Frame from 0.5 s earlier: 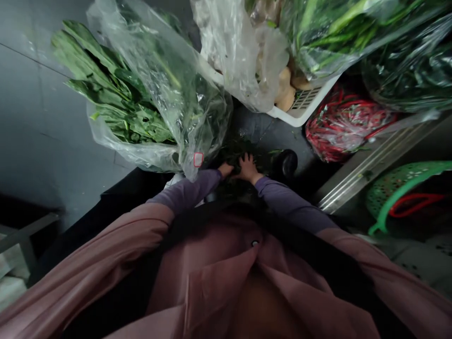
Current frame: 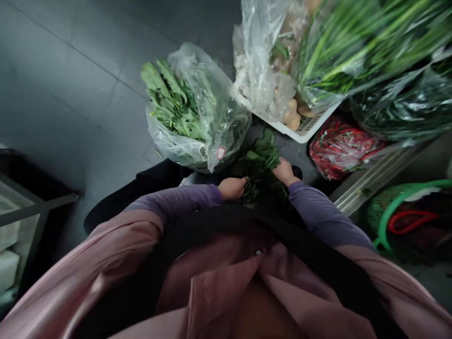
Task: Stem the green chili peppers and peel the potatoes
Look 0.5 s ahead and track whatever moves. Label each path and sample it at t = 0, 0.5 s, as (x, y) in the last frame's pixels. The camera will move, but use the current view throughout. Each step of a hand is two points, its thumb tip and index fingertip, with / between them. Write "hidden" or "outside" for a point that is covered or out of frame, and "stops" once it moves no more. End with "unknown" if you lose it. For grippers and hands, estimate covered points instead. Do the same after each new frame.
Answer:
bunch of loose green leaves: (259, 165) (219, 115)
left hand: (243, 191)/(249, 181) (181, 164)/(186, 162)
right hand: (273, 165)/(270, 163) (206, 145)/(210, 136)

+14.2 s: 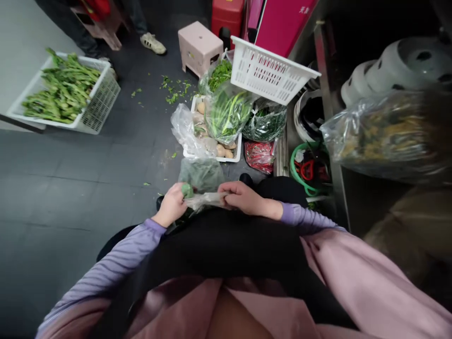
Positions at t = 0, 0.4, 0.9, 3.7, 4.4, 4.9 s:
clear plastic bag of broad leafy greens: (201, 186) (221, 188) (213, 176) hidden hidden hidden
empty white plastic basket: (270, 73) (270, 73) (258, 81) (154, 162) stops
clear bag of green chili peppers: (229, 112) (229, 112) (229, 112) (207, 176) (209, 194) (208, 196)
left hand: (190, 195)/(194, 191) (204, 189)/(207, 187) (205, 174)/(208, 174) (196, 173)/(192, 180) (226, 190)/(220, 198) (224, 209)/(231, 204)
right hand: (224, 200)/(223, 201) (257, 187)/(255, 187) (263, 76)/(269, 76) unknown

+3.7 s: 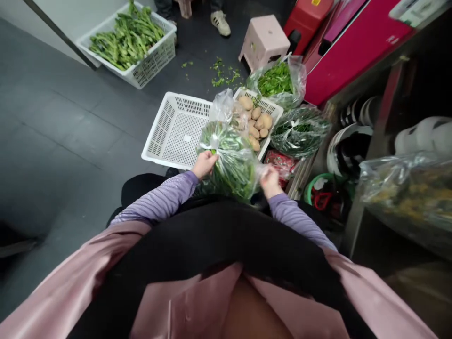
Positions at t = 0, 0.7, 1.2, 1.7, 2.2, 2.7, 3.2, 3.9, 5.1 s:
clear bag of green chili peppers: (230, 162) (228, 178) (223, 180) (224, 183) (229, 181) (230, 183) (231, 179) stops
left hand: (218, 156)/(213, 160) (243, 181)/(235, 186) (231, 199)/(238, 197) (236, 174)/(233, 174) (230, 163)/(226, 166) (229, 176)/(227, 177) (212, 169)/(214, 170) (218, 181)/(220, 183) (227, 165)/(226, 163)

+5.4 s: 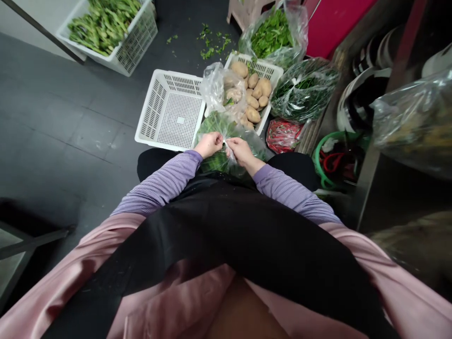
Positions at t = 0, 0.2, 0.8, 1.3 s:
left hand: (221, 144)/(220, 145) (217, 139)/(217, 139) (214, 138)/(215, 137) (214, 137)/(217, 138)
right hand: (223, 140)/(226, 143) (222, 137)/(223, 136) (217, 136)/(219, 137) (221, 134)/(219, 136)

